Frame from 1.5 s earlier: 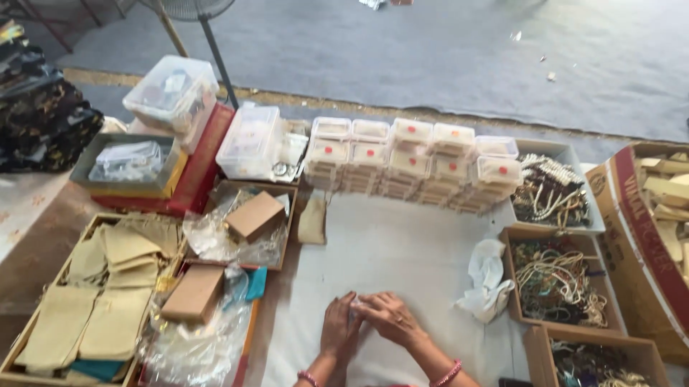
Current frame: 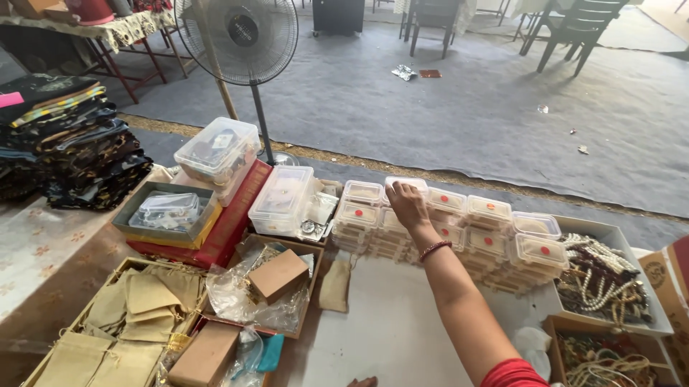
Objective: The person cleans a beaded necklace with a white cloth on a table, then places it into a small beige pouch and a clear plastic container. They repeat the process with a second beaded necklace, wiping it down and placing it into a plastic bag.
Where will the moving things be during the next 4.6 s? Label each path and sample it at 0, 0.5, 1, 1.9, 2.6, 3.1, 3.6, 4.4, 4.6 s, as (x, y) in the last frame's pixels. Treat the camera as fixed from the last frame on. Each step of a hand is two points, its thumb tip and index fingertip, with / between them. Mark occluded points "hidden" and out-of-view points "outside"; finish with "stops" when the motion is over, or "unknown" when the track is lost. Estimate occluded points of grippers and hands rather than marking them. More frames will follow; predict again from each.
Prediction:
white cloth: (532, 349) (532, 349) (532, 349) (532, 349) (532, 349) (532, 349) (532, 349) (520, 369) (511, 354)
right hand: (393, 196)/(388, 185) (386, 200)/(385, 185) (385, 240)/(393, 214) outside outside outside outside outside (513, 382)/(526, 356)

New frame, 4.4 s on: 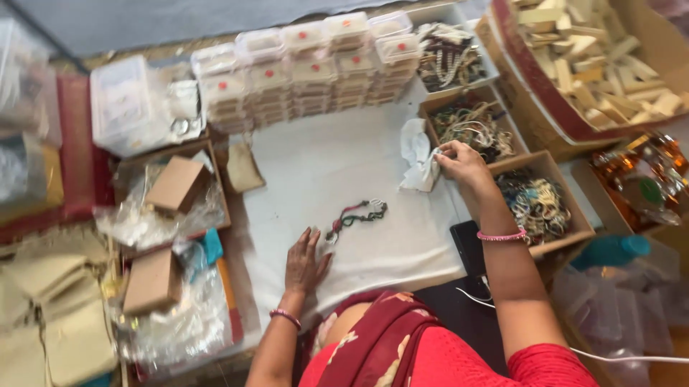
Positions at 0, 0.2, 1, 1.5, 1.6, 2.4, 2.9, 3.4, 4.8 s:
red, white and green beaded necklace: (357, 216) (357, 216) (348, 229) (363, 216) (375, 207) (330, 220) (345, 211) (333, 215) (337, 210)
white cloth: (419, 157) (412, 152) (350, 210) (368, 173) (335, 203) (349, 194) (319, 207) (342, 174) (387, 157)
left hand: (329, 255)/(316, 231) (328, 257)/(315, 233) (338, 234)/(329, 230) (352, 232)/(358, 221) (350, 230)/(350, 228) (311, 233)/(302, 234) (314, 235)/(310, 228) stops
right hand: (436, 156)/(441, 150) (415, 165)/(418, 142) (379, 224)/(364, 213) (375, 203)/(370, 190) (366, 215)/(351, 206) (377, 213)/(358, 207) (339, 223)/(321, 216) (360, 194)/(347, 185) (394, 179)/(385, 169)

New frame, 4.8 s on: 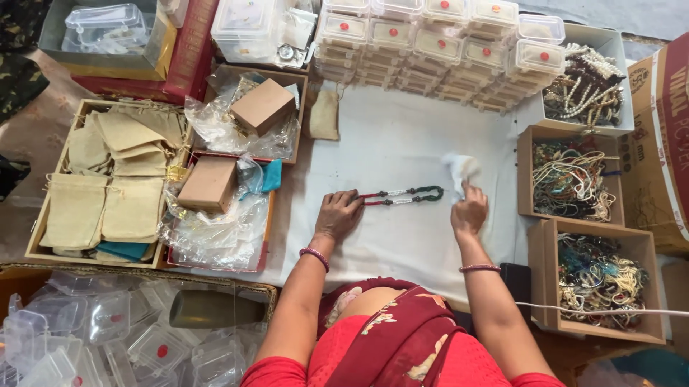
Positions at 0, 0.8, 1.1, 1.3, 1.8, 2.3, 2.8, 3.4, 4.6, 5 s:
red, white and green beaded necklace: (398, 197) (396, 196) (411, 192) (393, 198) (393, 198) (391, 203) (391, 200) (390, 202) (382, 200) (373, 202)
white cloth: (462, 172) (460, 169) (368, 185) (414, 176) (448, 176) (470, 176) (469, 174) (477, 184) (392, 160) (401, 188)
right hand: (460, 196)/(456, 183) (462, 193)/(456, 176) (391, 206)/(372, 192) (438, 202)/(424, 186) (453, 207)/(445, 189) (438, 198)/(440, 183) (451, 185)/(453, 181) (429, 190)/(426, 188) (410, 183)/(399, 168) (432, 206)/(413, 190)

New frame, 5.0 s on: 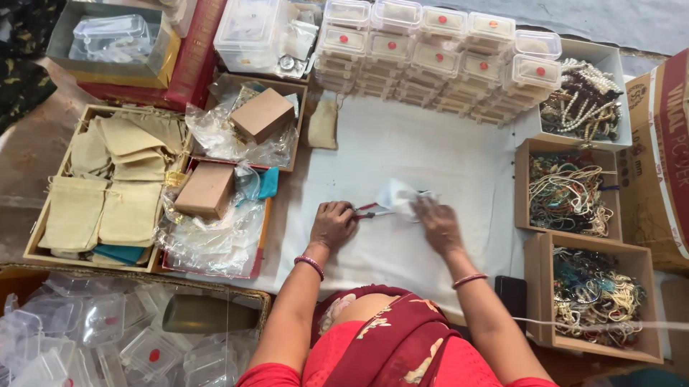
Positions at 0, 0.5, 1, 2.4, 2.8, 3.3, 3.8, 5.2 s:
red, white and green beaded necklace: (374, 211) (424, 200) (394, 205) (392, 219) (392, 212) (390, 211) (419, 212) (392, 214)
white cloth: (402, 198) (383, 202) (426, 178) (484, 199) (454, 180) (408, 191) (372, 205) (442, 182)
left hand: (354, 219)/(351, 215) (359, 219)/(356, 217) (362, 223)/(361, 204) (353, 215)/(349, 211) (359, 206)/(350, 198) (359, 208)/(355, 204) (358, 210)/(352, 200) (357, 214)/(352, 209)
right hand: (432, 217)/(414, 200) (385, 222)/(369, 205) (443, 197)/(437, 182) (435, 214)/(435, 203) (452, 200)/(444, 186) (429, 218)/(413, 202) (383, 218)/(365, 202) (453, 197)/(451, 181)

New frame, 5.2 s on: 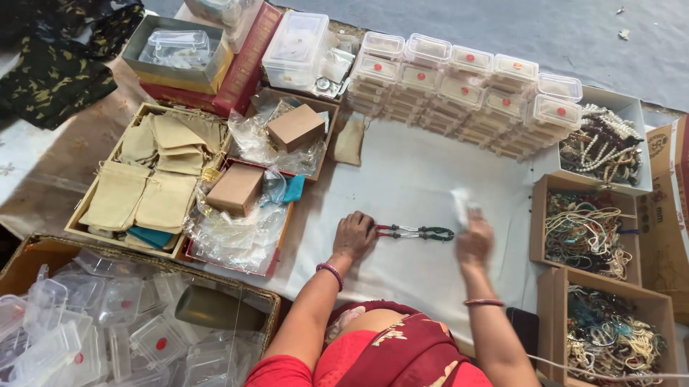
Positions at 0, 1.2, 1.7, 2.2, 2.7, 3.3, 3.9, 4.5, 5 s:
red, white and green beaded necklace: (409, 232) (391, 228) (407, 231) (405, 232) (402, 236) (399, 237) (402, 227) (411, 232) (412, 229)
white cloth: (462, 207) (411, 220) (441, 201) (443, 217) (415, 221) (430, 229) (439, 210) (485, 224) (499, 249)
left hand: (375, 228)/(371, 223) (375, 224)/(371, 221) (385, 226)/(376, 219) (370, 227)/(365, 222) (393, 235)/(388, 227) (395, 230)/(397, 226) (384, 226)/(374, 217) (388, 227)/(379, 214) (405, 223)/(400, 223)
right hand: (472, 223)/(470, 207) (426, 244)/(414, 226) (437, 222)/(440, 224) (447, 230)/(454, 228) (419, 235)/(409, 224) (414, 242)/(412, 235) (436, 221)/(430, 207) (480, 232)/(481, 223) (424, 233)/(421, 227)

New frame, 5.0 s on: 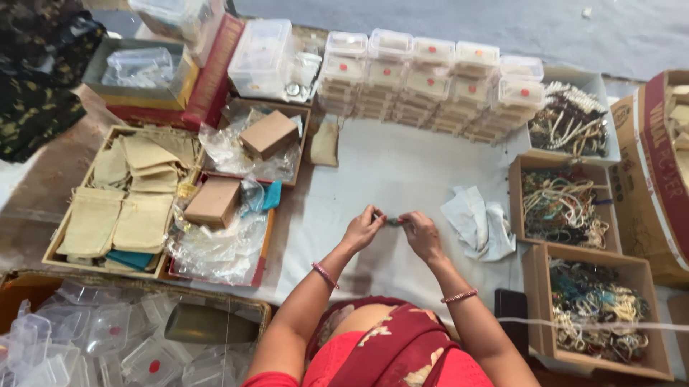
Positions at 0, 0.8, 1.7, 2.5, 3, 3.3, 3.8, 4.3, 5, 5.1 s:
red, white and green beaded necklace: (393, 221) (389, 223) (389, 213) (376, 205) (383, 224) (384, 220) (383, 227) (393, 225) (408, 227) (418, 231)
left hand: (385, 217)/(380, 217) (391, 206)/(382, 216) (388, 222)/(380, 216) (378, 213)/(378, 196) (384, 222)/(384, 225) (391, 229)/(390, 226) (390, 233)/(384, 227) (393, 224)/(391, 224) (364, 243)/(356, 226) (329, 241)/(320, 230)
right hand: (404, 224)/(401, 218) (396, 209)/(393, 199) (389, 214)/(390, 208) (377, 223)/(379, 221) (385, 229)/(391, 222) (388, 220)/(390, 206) (388, 224)/(382, 214) (405, 217)/(392, 210) (414, 219)/(409, 215) (423, 221)/(415, 219)

